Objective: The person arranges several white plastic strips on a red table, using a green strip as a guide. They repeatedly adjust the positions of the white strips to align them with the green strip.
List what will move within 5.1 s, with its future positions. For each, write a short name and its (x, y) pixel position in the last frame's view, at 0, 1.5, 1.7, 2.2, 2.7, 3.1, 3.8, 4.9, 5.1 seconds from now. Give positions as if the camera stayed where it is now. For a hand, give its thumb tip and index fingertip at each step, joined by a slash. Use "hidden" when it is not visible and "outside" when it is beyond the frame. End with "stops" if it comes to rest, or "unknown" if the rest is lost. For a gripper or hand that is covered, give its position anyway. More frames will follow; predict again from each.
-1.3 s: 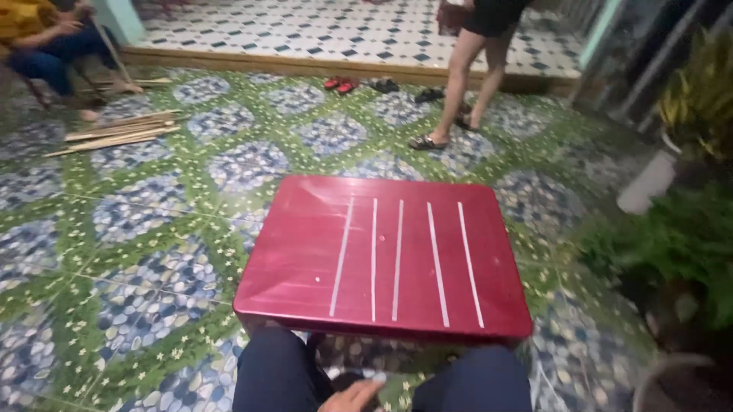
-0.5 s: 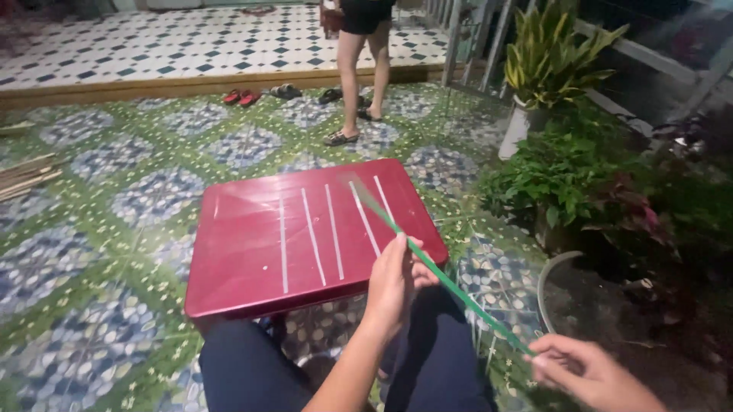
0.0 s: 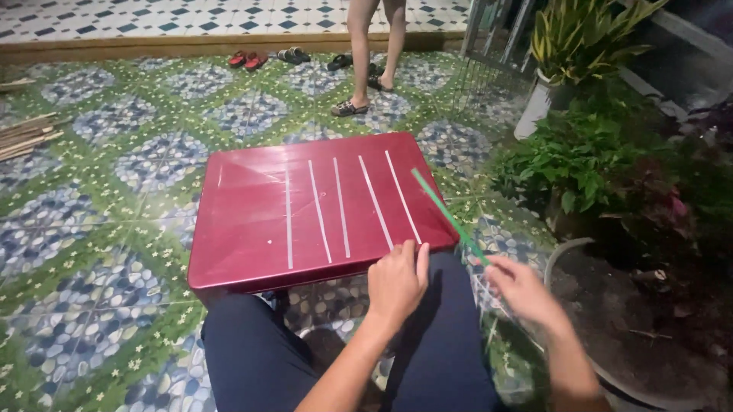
green plastic strip: (464, 235) (447, 207) (434, 208) (422, 208) (417, 209) (406, 205) stops
white plastic strip: (341, 207) (341, 207) (341, 207) (341, 207) (341, 207) (326, 205) (326, 204) (329, 205) (337, 204)
white plastic strip: (403, 199) (387, 186) (385, 188) (364, 195) (364, 195) (364, 195) (367, 196) (396, 199) (400, 195)
left hand: (429, 250)/(415, 251) (409, 247)/(404, 223) (409, 249)/(404, 224) (383, 231)/(367, 202) (385, 247)/(376, 224) (379, 240)/(368, 215) (369, 238)/(373, 225) (356, 235)/(323, 220) (359, 236)/(328, 218)
right hand: (489, 274)/(482, 263) (458, 211)/(449, 205) (439, 208)/(430, 205) (428, 208)/(421, 204) (419, 213)/(412, 207) (401, 211)/(394, 200) (375, 209)/(374, 203) (365, 225)/(360, 215) (365, 227)/(361, 216)

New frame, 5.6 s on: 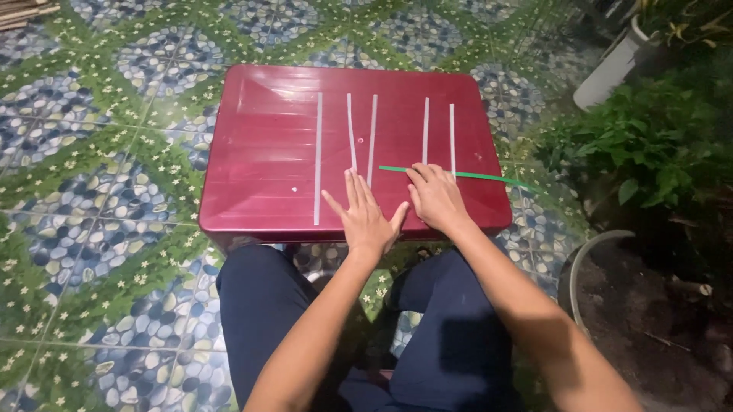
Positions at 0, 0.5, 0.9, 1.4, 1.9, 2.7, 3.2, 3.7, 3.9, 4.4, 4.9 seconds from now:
green plastic strip: (470, 175) (464, 169) (460, 165) (460, 165) (460, 165) (460, 165) (460, 165) (460, 165) (460, 165) (463, 169) (452, 160)
white plastic strip: (371, 157) (368, 156) (369, 150) (374, 152) (376, 148) (375, 157) (375, 159) (378, 152) (383, 156) (383, 153) (386, 144)
white plastic strip: (454, 162) (454, 162) (454, 162) (454, 162) (454, 162) (454, 162) (454, 162) (454, 162) (454, 162) (454, 162) (439, 149)
left hand: (407, 205)/(362, 178) (398, 204)/(363, 177) (400, 205)/(360, 176) (402, 204)/(363, 177) (406, 204)/(365, 171) (406, 203)/(363, 171) (406, 204)/(363, 173) (408, 202)/(366, 171) (406, 206)/(371, 171) (404, 204)/(375, 171) (405, 205)/(376, 176)
right hand: (410, 187)/(409, 172) (399, 163)/(397, 149) (367, 154)/(377, 137) (375, 148)/(388, 127) (364, 137)/(388, 115) (372, 117)/(376, 84) (373, 120)/(373, 86) (376, 102)/(382, 82) (397, 117)/(397, 96) (413, 164)/(409, 159) (397, 165)/(394, 163)

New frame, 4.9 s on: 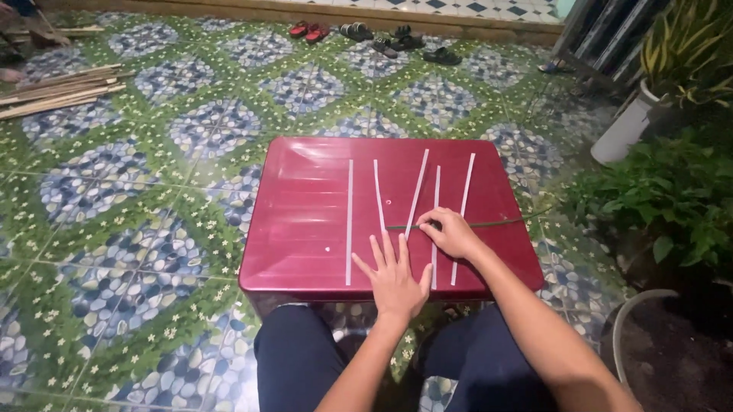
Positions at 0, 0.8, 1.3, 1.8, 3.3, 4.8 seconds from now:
green plastic strip: (475, 224) (468, 230) (470, 227) (463, 231) stops
white plastic strip: (412, 209) (412, 206) (406, 219) (397, 224) (412, 223) (402, 227)
white plastic strip: (435, 227) (427, 229) (424, 229) (416, 228) (418, 233) (408, 229)
white plastic strip: (463, 215) (453, 230) (451, 227) (444, 228) (445, 233) (429, 232)
left hand: (431, 266)/(402, 237) (431, 271)/(402, 238) (424, 263)/(388, 234) (409, 267)/(374, 238) (413, 282)/(381, 243) (415, 282)/(394, 251)
right hand: (421, 226)/(418, 224) (411, 236)/(409, 232) (424, 235)/(421, 221) (421, 237)/(418, 230) (418, 242)/(409, 233) (410, 246)/(410, 245)

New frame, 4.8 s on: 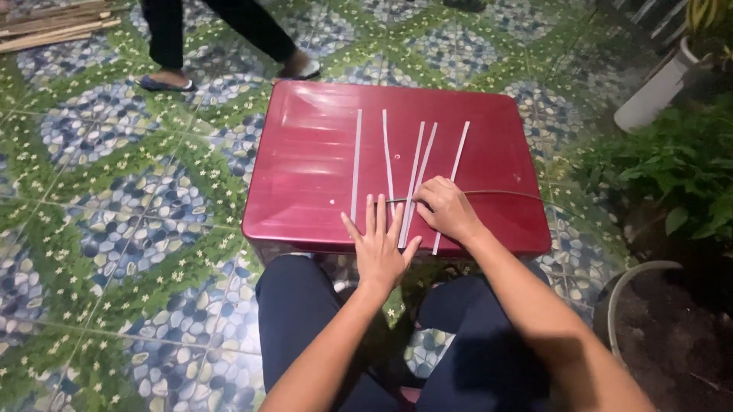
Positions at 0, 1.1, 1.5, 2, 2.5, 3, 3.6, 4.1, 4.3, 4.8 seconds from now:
green plastic strip: (479, 192) (460, 190) (460, 189) (457, 188) (456, 187) (451, 190) stops
white plastic strip: (356, 171) (356, 168) (356, 167) (356, 166) (364, 166) (378, 167) (379, 166) (375, 162) stops
white plastic strip: (411, 183) (401, 182) (401, 182) (401, 182) (401, 182) (387, 185) (393, 181) (392, 179) (376, 180) (372, 181)
white plastic strip: (450, 187) (450, 187) (450, 187) (450, 187) (450, 187) (431, 190) stops
left hand: (421, 239)/(401, 207) (396, 229)/(359, 203) (387, 230)/(363, 206) (383, 230)/(362, 203) (363, 227)/(356, 210) (369, 225)/(356, 212) (391, 221)/(372, 196) (390, 221)/(365, 194) (385, 221)/(359, 195) (390, 220)/(359, 194)
right hand: (418, 203)/(417, 202) (415, 207)/(406, 204) (414, 205)/(405, 201) (411, 203)/(404, 202) (395, 204)/(390, 202) (388, 208)/(378, 204) (397, 207)/(388, 207) (400, 207)/(389, 204) (385, 207)/(376, 203) (382, 205)/(383, 197)

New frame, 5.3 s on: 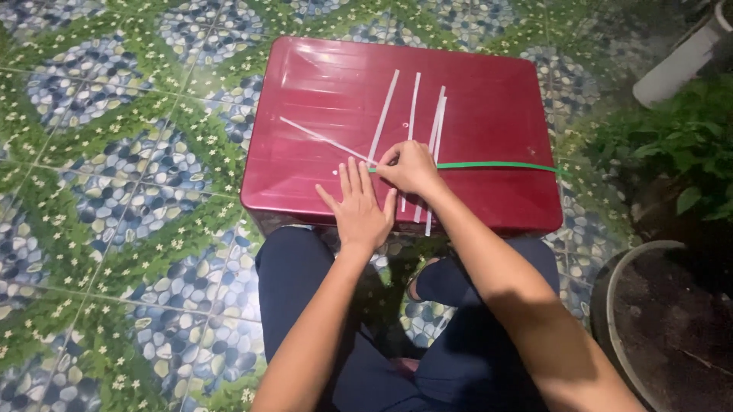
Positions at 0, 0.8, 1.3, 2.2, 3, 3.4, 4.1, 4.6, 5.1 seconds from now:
white plastic strip: (349, 151) (485, 146) (480, 140) (480, 140) (480, 140) (480, 140) (480, 140) (482, 156) (483, 158)
white plastic strip: (435, 164) (435, 164) (445, 166) (455, 160) (453, 163) (440, 169) (473, 144) (469, 150) (469, 150)
left hand: (393, 192)/(363, 164) (402, 198)/(380, 170) (401, 195)/(379, 168) unknown
right hand: (378, 169)/(379, 167) (495, 169)/(500, 157) (450, 170)/(462, 160) (452, 167)/(453, 159) (456, 174)/(456, 167) (451, 177)/(450, 171) (475, 150)/(471, 146) (490, 181)/(491, 172) (491, 182)/(493, 176)

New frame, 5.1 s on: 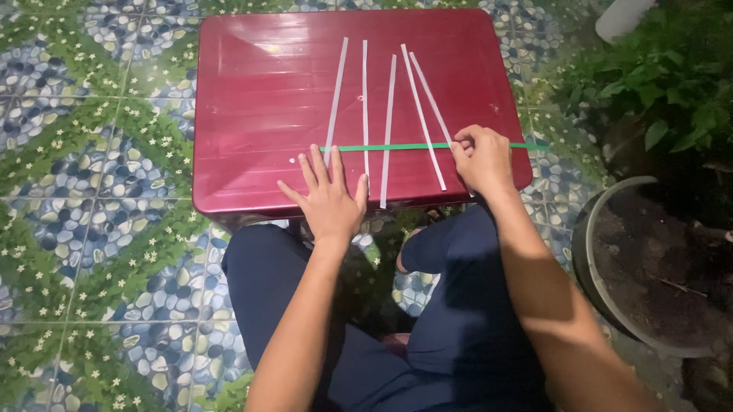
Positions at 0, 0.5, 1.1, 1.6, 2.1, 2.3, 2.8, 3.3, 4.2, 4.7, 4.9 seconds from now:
green plastic strip: (429, 145) (429, 145) (429, 145) (429, 145) (429, 145) (429, 145) (433, 144) (422, 148) (415, 154) stops
white plastic strip: (441, 124) (500, 120) (537, 129) (518, 247) (465, 135) (452, 134) stops
white plastic strip: (423, 118) (423, 118) (423, 118) (423, 118) (423, 118) (423, 118) (423, 118) (423, 118) (423, 118) (403, 126) (392, 136)
right hand: (455, 147)/(457, 140) (507, 152)/(509, 150) (539, 165)/(537, 168) (548, 292)/(533, 308) (457, 171)/(474, 156) (456, 174)/(471, 146) (466, 146)/(461, 137) (459, 149)/(452, 142) (445, 157)/(442, 147) (404, 181)/(397, 173) (385, 186)/(375, 177)

